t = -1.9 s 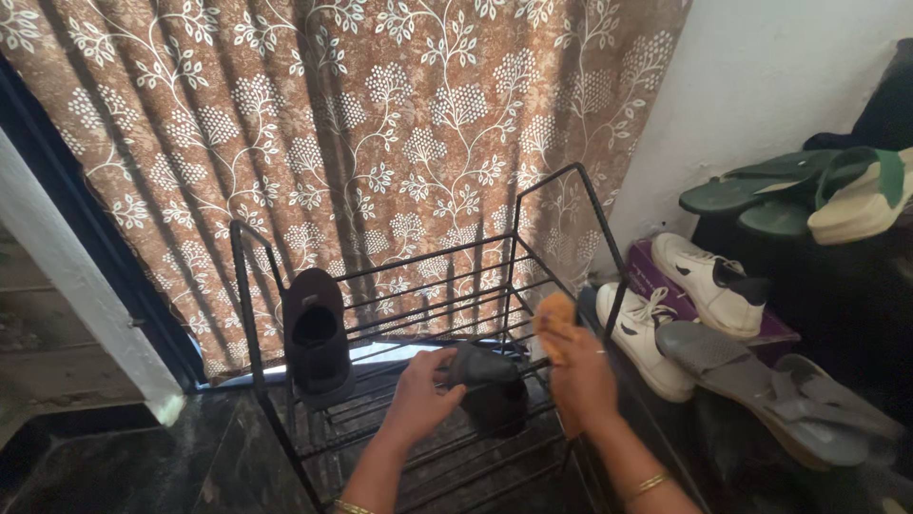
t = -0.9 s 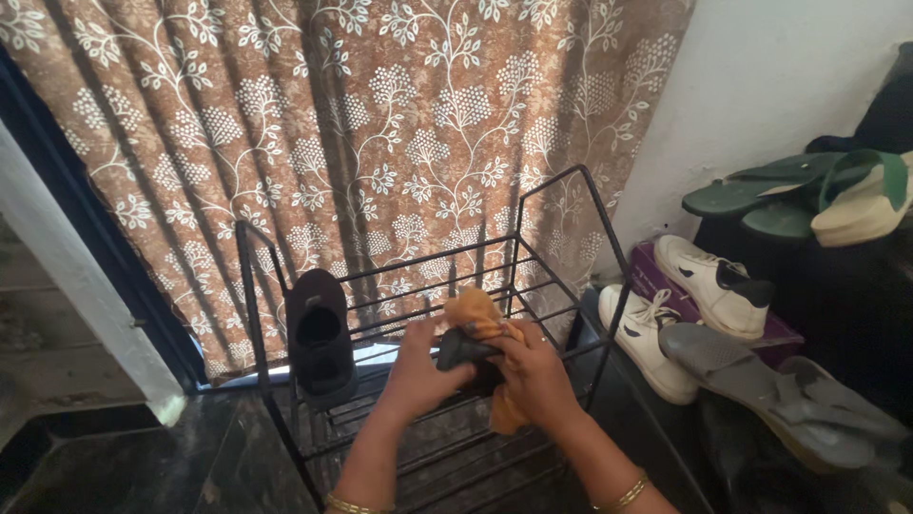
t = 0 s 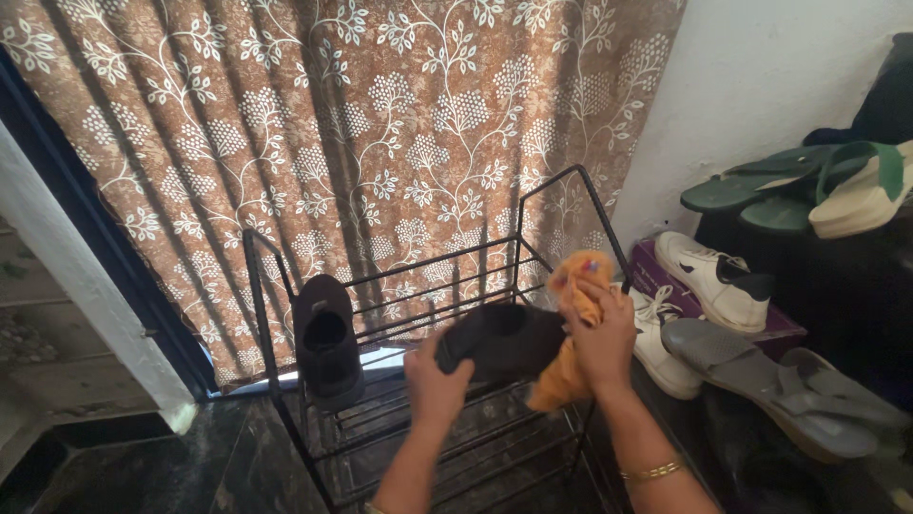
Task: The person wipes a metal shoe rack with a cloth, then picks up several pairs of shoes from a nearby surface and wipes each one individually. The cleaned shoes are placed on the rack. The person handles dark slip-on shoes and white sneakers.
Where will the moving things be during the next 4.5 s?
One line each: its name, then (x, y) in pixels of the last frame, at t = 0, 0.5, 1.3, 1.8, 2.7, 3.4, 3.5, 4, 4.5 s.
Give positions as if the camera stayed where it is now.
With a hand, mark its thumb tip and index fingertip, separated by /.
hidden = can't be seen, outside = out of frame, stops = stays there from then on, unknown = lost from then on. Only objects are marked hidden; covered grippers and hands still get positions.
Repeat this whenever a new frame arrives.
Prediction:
orange cloth: (573, 314) (487, 345) (554, 335) (482, 386) (566, 380) (540, 376) (490, 380) (440, 371) (518, 320)
dark slip-on shoe: (502, 343) (533, 349) (495, 343) (511, 350) (514, 354) (485, 259) (431, 274) (370, 304) (376, 318)
left hand: (467, 355)/(423, 317) (487, 386)/(448, 343) (490, 358)/(434, 341) (455, 347)/(426, 334) (506, 390)/(468, 333) (521, 346)/(490, 328) (475, 348)/(439, 318) (401, 373)/(366, 319) (468, 408)/(450, 339)
right hand: (558, 305)/(579, 283) (490, 387)/(475, 346) (566, 362)/(565, 317) (493, 432)/(474, 396) (585, 436)/(562, 382) (517, 319)/(532, 281) (466, 313)/(479, 281) (413, 328)/(403, 300) (518, 334)/(522, 282)

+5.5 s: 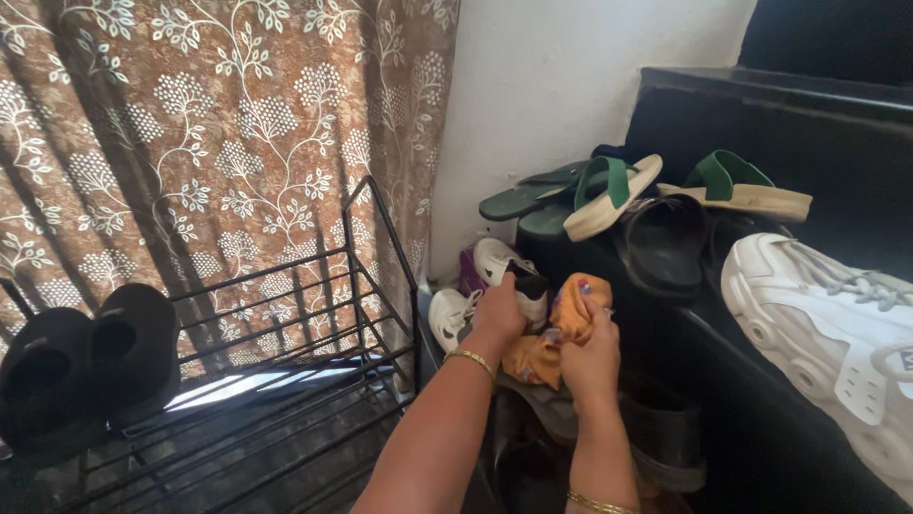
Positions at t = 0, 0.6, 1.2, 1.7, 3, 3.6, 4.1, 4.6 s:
orange cloth: (565, 323) (463, 291) (257, 383) (195, 404) (333, 341) (331, 336) (298, 337) (190, 364)
white sneaker with black heel collar: (509, 278) (425, 280) (330, 377) (338, 363) (338, 376) (280, 375) (275, 383) (261, 397)
left hand: (525, 321)/(510, 283) (414, 338)/(399, 288) (297, 394)/(278, 394) (282, 384)/(254, 377) (291, 467)/(287, 421) (225, 438)/(245, 417) (244, 462)/(248, 445) (265, 453)/(226, 408)
right hand: (563, 344)/(585, 299) (476, 293)/(530, 264) (331, 403)/(341, 355) (310, 427)/(292, 390) (388, 383)/(386, 334) (390, 362)/(387, 317) (356, 367)/(365, 332) (310, 380)/(294, 358)

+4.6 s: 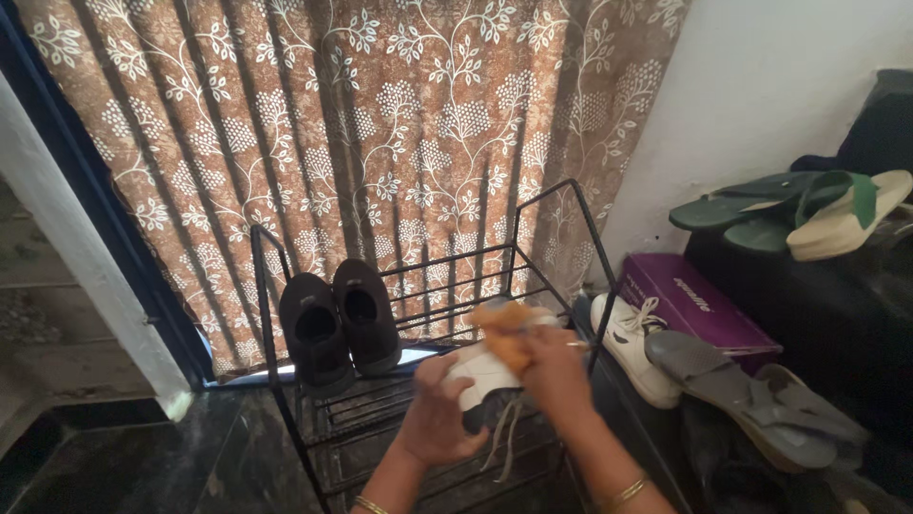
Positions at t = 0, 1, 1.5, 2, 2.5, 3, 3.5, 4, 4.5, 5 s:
orange cloth: (508, 328) (524, 333) (504, 402) (746, 330) (594, 311) (542, 318) stops
white sneaker with black heel collar: (488, 371) (481, 360) (502, 348) (484, 306) (485, 343) (489, 345) (481, 345) (488, 345) (496, 340) (493, 347)
left hand: (487, 422)/(469, 376) (480, 383)/(453, 343) (465, 346)/(452, 341) (434, 320)/(422, 319) (461, 344)/(441, 340) (480, 400)/(454, 349) (478, 401)/(451, 336) (480, 402)/(466, 345) (480, 393)/(472, 347) (492, 395)/(471, 333)
right hand: (524, 362)/(509, 340) (554, 353)/(540, 320) (523, 426)/(513, 390) (619, 337)/(654, 320) (582, 339)/(580, 304) (520, 371)/(529, 344) (512, 325)/(504, 327) (515, 359)/(514, 331) (507, 367)/(513, 369) (490, 354)/(480, 343)

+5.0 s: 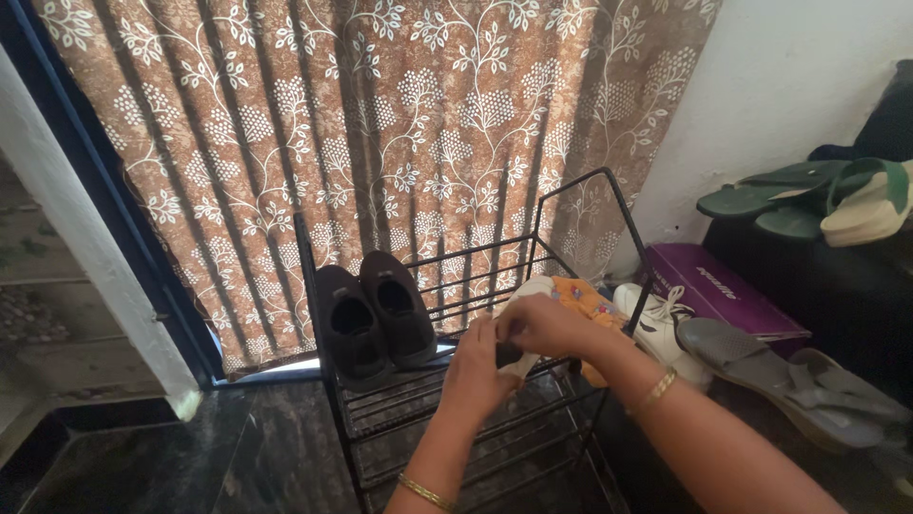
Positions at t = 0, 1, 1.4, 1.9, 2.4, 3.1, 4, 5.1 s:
orange cloth: (586, 306) (575, 298) (482, 342) (502, 301) (528, 266) (566, 276) (593, 305) (593, 305)
white sneaker with black heel collar: (519, 337) (524, 328) (508, 310) (494, 332) (509, 336) (516, 332) (498, 282) (493, 280)
grey sandal: (763, 376) (763, 376) (763, 376) (763, 376) (763, 376) (763, 376) (763, 376) (838, 394)
left hand: (520, 385)/(497, 322) (521, 377)/(487, 336) (478, 350)/(445, 324) (476, 344)/(447, 322) (504, 371)/(473, 331) (497, 382)/(480, 334) (513, 353)/(493, 304) (705, 364)/(683, 338)
right hand: (515, 343)/(503, 332) (562, 317)/(575, 303) (494, 383)/(483, 349) (514, 347)/(507, 309) (544, 299)/(531, 276) (557, 322)/(565, 294) (517, 308)/(537, 285) (737, 362)/(756, 326)

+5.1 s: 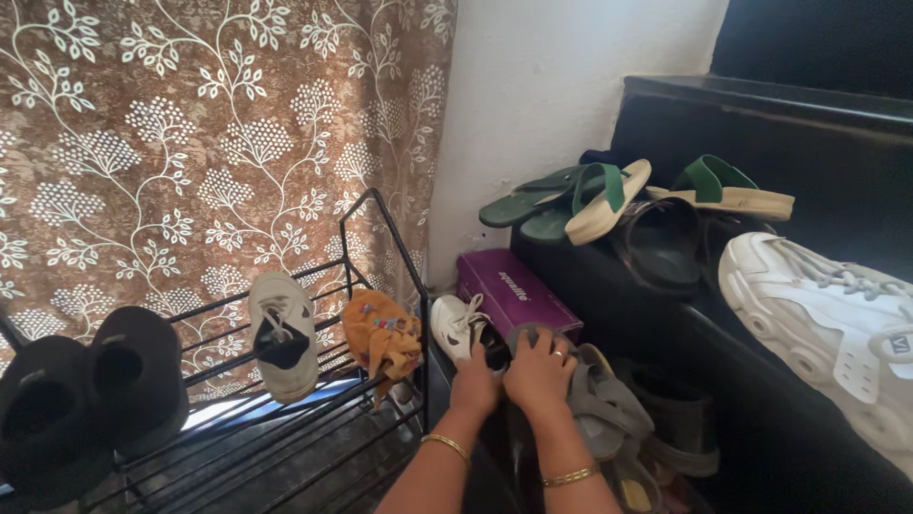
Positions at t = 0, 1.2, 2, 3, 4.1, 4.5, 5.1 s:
orange cloth: (381, 337) (381, 337) (352, 326) (412, 360) (397, 342) (338, 393) (355, 366)
white sneaker with black heel collar: (465, 334) (172, 334) (179, 374) (333, 340) (340, 374) (357, 367) (334, 394)
grey sandal: (571, 385) (538, 397) stops
left hand: (495, 371)/(478, 348) (215, 392)/(168, 347) (236, 399)/(208, 389) (364, 419)/(358, 371) (312, 438)/(311, 403) (308, 424)/(303, 387) (323, 412)/(307, 394)
right hand: (513, 366)/(526, 329) (279, 381)/(293, 322) (358, 347)/(369, 319) (390, 361)/(399, 339) (386, 374)/(388, 337) (329, 432)/(333, 383) (358, 413)/(355, 362)

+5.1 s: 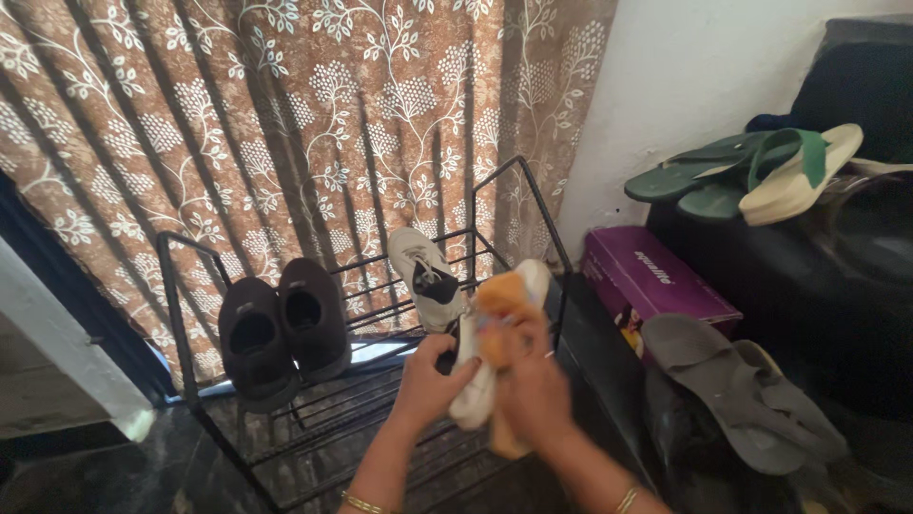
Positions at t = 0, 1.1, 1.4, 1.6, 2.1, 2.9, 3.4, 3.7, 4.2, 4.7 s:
orange cloth: (504, 326) (502, 325) (470, 350) (555, 303) (548, 314) (499, 313) (527, 317) (491, 342) (626, 294) (584, 284)
white sneaker with black heel collar: (492, 350) (485, 368) (500, 365) (491, 367) (496, 362) (485, 362) (478, 350) (468, 335) (468, 341) (470, 332)
left hand: (474, 365)/(457, 346) (484, 441)/(485, 430) (492, 439)/(486, 432) (493, 434)/(487, 428) (484, 403)/(437, 347) (446, 386)/(436, 331) (457, 370)/(419, 325) (452, 374)/(413, 324) (445, 383)/(413, 322) (453, 389)/(429, 325)
right hand: (508, 371)/(507, 321) (516, 355)/(492, 322) (507, 369)/(475, 340) (554, 347)/(547, 320) (563, 344)/(554, 311) (500, 357)/(483, 327) (510, 366)/(507, 323) (508, 369)/(496, 325) (498, 338)/(495, 318) (553, 319)/(592, 276)

